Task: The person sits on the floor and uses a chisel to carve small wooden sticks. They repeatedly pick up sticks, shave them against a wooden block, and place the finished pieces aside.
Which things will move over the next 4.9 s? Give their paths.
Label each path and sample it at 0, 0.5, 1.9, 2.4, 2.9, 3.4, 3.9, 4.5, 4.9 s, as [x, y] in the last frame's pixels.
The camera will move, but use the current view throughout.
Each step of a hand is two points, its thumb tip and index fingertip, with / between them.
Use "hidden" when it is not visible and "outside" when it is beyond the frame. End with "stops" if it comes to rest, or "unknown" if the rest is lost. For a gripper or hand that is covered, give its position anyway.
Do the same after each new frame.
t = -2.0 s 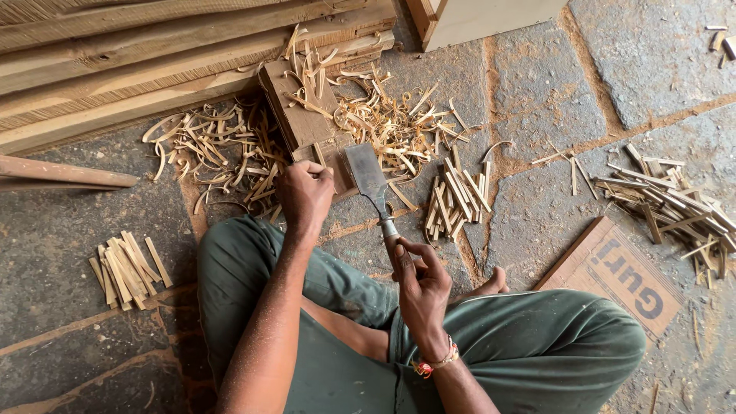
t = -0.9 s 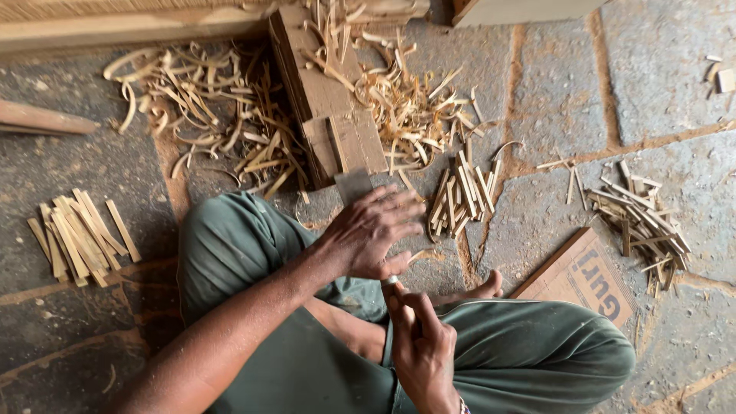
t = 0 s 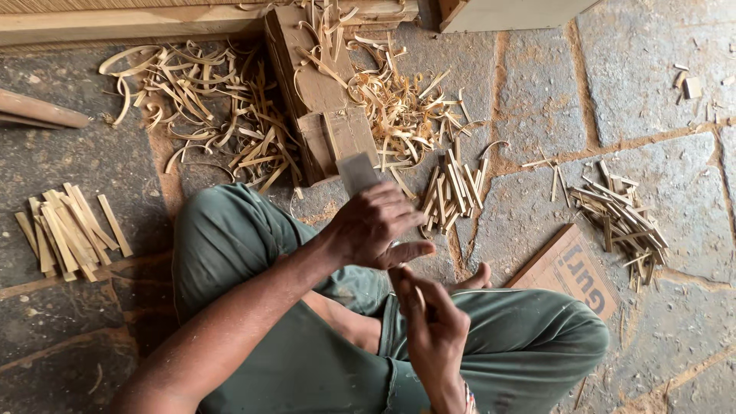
wide-bladed chisel: [383, 228] [374, 229] [380, 201] [378, 200] [377, 198] [396, 198] [429, 197] [421, 197] [419, 198]
thin wooden stick: [331, 138] [331, 138] [359, 143] [376, 189] hidden hidden hidden [402, 192] [325, 113]
left hand: [427, 260]/[420, 220] [403, 238]/[413, 216] [354, 159]/[346, 151] [365, 201]/[365, 188] [326, 103]/[320, 101] [336, 68]/[336, 77] [371, 112]/[362, 115] [392, 189]/[393, 176] [322, 124]/[320, 146]
right hand: [410, 290]/[408, 273] [389, 284]/[387, 281] [389, 239]/[389, 228] [380, 234]/[385, 222] [376, 233]/[382, 222] [400, 233]/[400, 223] [427, 229]/[425, 222] [421, 230]/[417, 223] [418, 231]/[416, 224]

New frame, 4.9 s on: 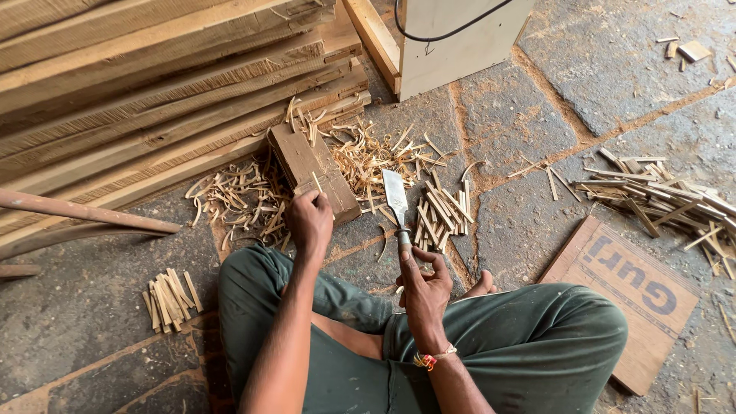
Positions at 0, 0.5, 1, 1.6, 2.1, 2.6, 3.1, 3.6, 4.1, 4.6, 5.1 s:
wide-bladed chisel: [403, 227] [391, 233] [377, 259] [376, 262] [374, 249] [357, 228] [380, 217] [354, 225] [323, 241] [345, 229] [332, 240]
thin wooden stick: [317, 184] [324, 198] [325, 197] [325, 197] [325, 197] [324, 194] [324, 192] [309, 220] hidden hidden hidden
left hand: [320, 192]/[323, 209] [324, 197]/[326, 202] [406, 264]/[400, 247] [406, 264]/[410, 249] [394, 248]/[407, 228] [372, 202]/[363, 188] [333, 201]/[331, 208] [306, 230]/[299, 223] [268, 234]/[263, 228] [168, 289]/[167, 297] [375, 223]/[374, 221]
right hand: [406, 254]/[411, 251] [400, 267]/[405, 258] [396, 304]/[401, 289] [385, 304]/[386, 298] [378, 282]/[381, 280] [368, 253]/[370, 249] [388, 245]/[393, 236] [362, 252]/[365, 244] [337, 265]/[337, 258] [355, 256]/[360, 249] [332, 278]/[341, 270]

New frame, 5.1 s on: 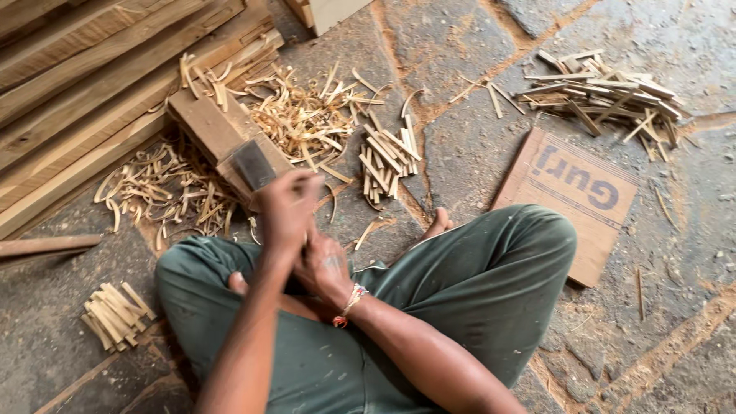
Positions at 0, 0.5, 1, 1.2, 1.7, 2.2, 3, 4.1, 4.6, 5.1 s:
wide-bladed chisel: [279, 208] [271, 204] [279, 201] [279, 199] [304, 188] [313, 188] [328, 213] [331, 225] [355, 216] [344, 217]
thin wooden stick: hidden hidden [304, 190] [291, 190] [237, 173] [253, 162] [251, 167] [251, 167] [278, 162] [266, 165]
left hand: [317, 181]/[316, 179] [369, 149]/[365, 153] [275, 192]/[283, 184] [263, 195]/[273, 185] [226, 181]/[226, 186] [264, 170]/[265, 185] [357, 218]/[346, 205] [364, 220]/[344, 227] [270, 169]/[275, 156] [269, 176]/[273, 168]
right hand: [289, 248]/[297, 237] [283, 253]/[291, 244] [293, 237]/[304, 204] [291, 234]/[303, 214] [308, 222]/[321, 209] [315, 223]/[329, 207] [360, 255]/[358, 235] [359, 267]/[357, 246] [376, 250]/[379, 231] [361, 251]/[363, 234]

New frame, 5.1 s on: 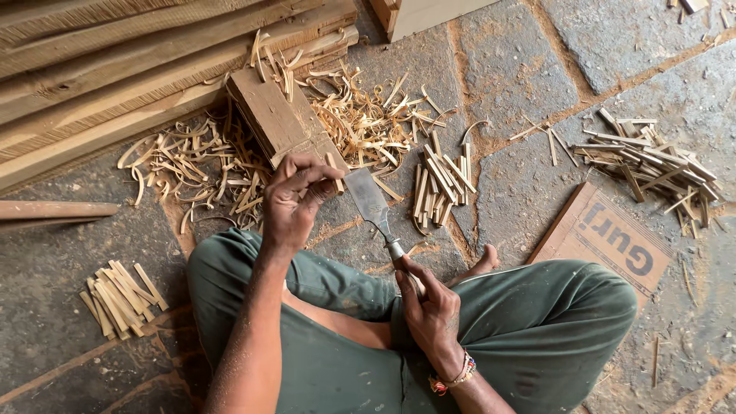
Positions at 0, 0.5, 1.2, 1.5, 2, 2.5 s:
thin wooden stick: [333, 173] [322, 178] [322, 183] [316, 182] [319, 184] [328, 174]
left hand: [333, 184]/[338, 176] [304, 174]/[313, 168] [307, 174]/[315, 170] [308, 173]/[310, 173] [313, 174]/[312, 178] [315, 174]/[322, 168]

